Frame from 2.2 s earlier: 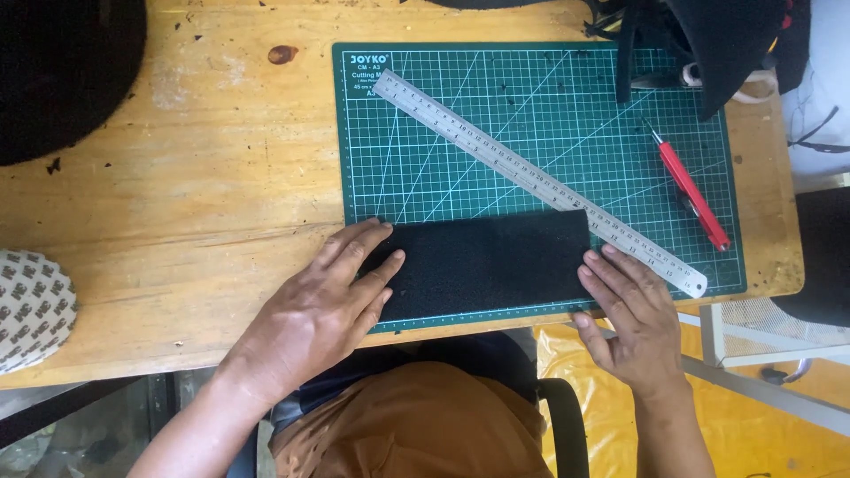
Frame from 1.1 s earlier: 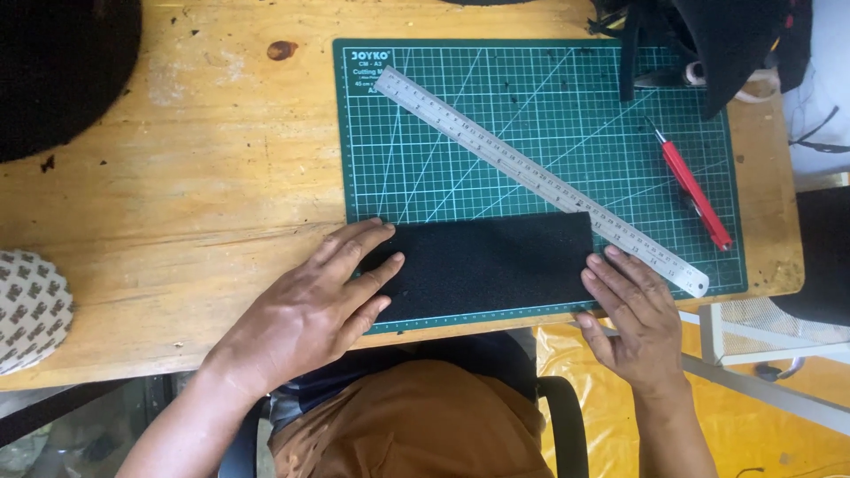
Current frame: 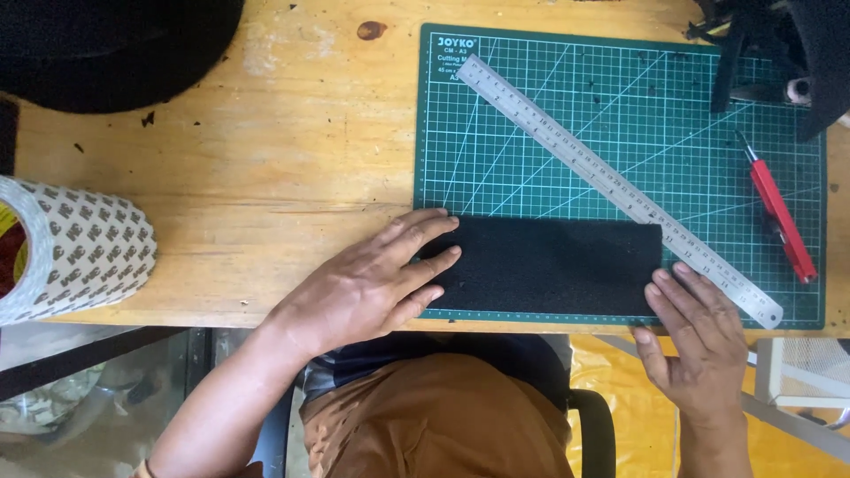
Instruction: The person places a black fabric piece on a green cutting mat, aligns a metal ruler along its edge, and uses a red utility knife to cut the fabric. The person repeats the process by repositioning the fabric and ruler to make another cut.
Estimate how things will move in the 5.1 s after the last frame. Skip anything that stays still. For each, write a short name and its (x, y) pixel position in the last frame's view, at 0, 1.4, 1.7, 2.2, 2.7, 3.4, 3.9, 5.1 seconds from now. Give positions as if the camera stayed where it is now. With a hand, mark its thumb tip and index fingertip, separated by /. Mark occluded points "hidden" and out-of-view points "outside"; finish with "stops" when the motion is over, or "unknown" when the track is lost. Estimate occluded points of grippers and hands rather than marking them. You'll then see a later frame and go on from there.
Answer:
left hand: (441, 295)/(458, 257) (408, 320)/(436, 245) (392, 310)/(432, 257) (459, 298)/(426, 271) (480, 285)/(450, 245) (501, 309)/(531, 278) (565, 300)/(557, 279) (612, 297)/(645, 271)
right hand: (639, 327)/(646, 291) (644, 327)/(649, 288) (643, 327)/(650, 288) (644, 326)/(651, 285) (646, 327)/(651, 287) (647, 326)/(660, 286) (646, 326)/(663, 286) (642, 348)/(662, 327)

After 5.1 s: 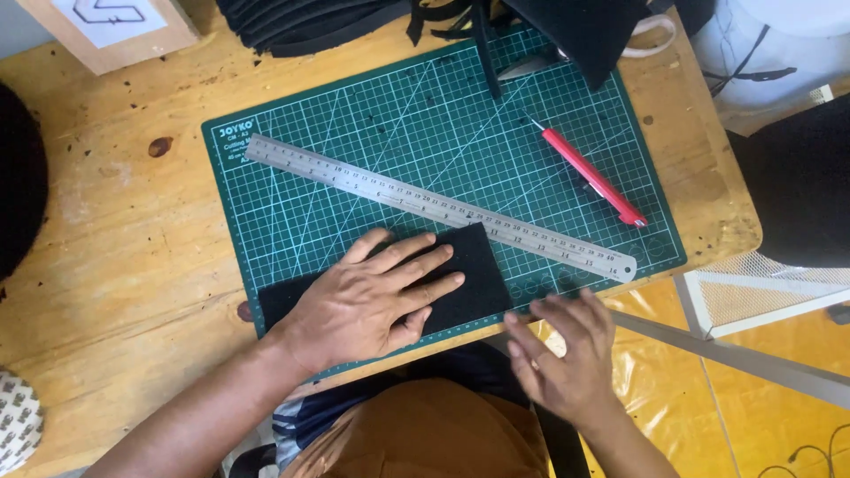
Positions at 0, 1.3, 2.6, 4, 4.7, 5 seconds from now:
metal ruler: (440, 208) (440, 208) (438, 209) (462, 197) (455, 234) (456, 237)
left hand: (432, 314)/(464, 275) (444, 312)/(475, 267) (451, 314)/(485, 266) (452, 315)/(484, 264) (451, 314)/(479, 268) (451, 316)/(452, 264)
right hand: (509, 342)/(511, 318) (490, 346)/(490, 310) (541, 286)/(564, 243) (525, 401)/(547, 326) (497, 405)/(510, 343) (498, 408)/(509, 346)

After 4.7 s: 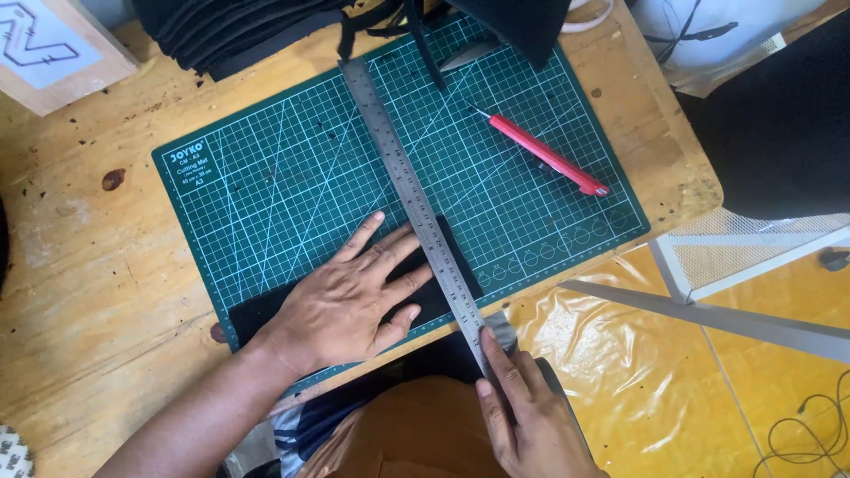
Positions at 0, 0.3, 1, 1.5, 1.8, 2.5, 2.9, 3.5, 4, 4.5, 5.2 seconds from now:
metal ruler: (425, 228) (426, 231) (434, 245) (437, 244) (438, 244) (438, 244) (439, 247) (441, 248) (445, 253) (450, 262) (443, 257)
red utility knife: (546, 154) (546, 154) (546, 154) (546, 154) (546, 154) (546, 154) (546, 154) (546, 154) (546, 154) (546, 154) (527, 328)
left hand: (421, 309)/(445, 259) (422, 310)/(421, 259) (422, 310)/(424, 258) (423, 307)/(426, 256) (423, 309)/(427, 255) (423, 308)/(428, 254) (423, 308)/(435, 251) (452, 319)/(456, 262) (471, 324)/(455, 275) stops
right hand: (481, 393)/(487, 330) (482, 396)/(486, 334) (480, 394)/(491, 339) (479, 396)/(494, 338) (480, 394)/(494, 337) (478, 394)/(494, 337) (481, 393)/(494, 337) (480, 392)/(492, 336) (480, 392)/(492, 336) (529, 194)/(558, 139) (522, 379)/(542, 316)

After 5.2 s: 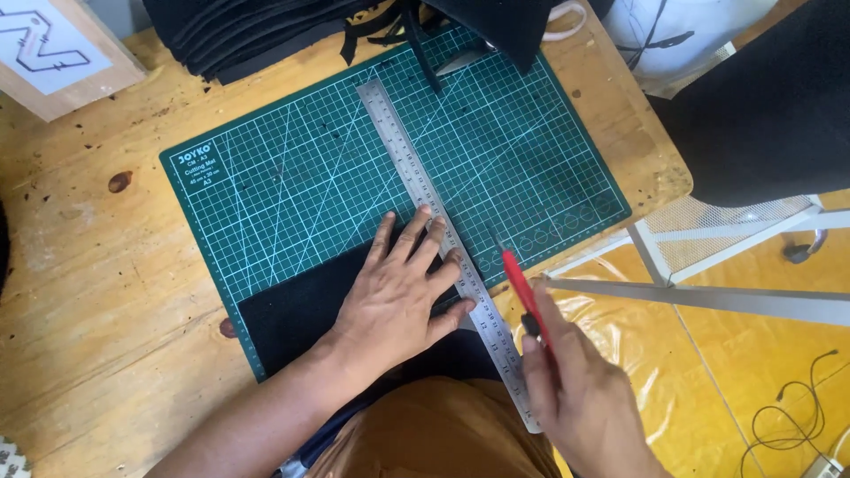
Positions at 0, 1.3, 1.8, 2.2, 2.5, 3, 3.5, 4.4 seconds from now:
red utility knife: (530, 305) (499, 307) (495, 305) (497, 307) (499, 310) (505, 321) (510, 331) (524, 353)
right hand: (528, 353)/(543, 292) (499, 352)/(507, 298) (498, 348)/(502, 296) (499, 354)/(502, 301) (500, 358)/(502, 308) (505, 371)/(510, 321) (510, 378)/(515, 332) (524, 402)/(531, 354)

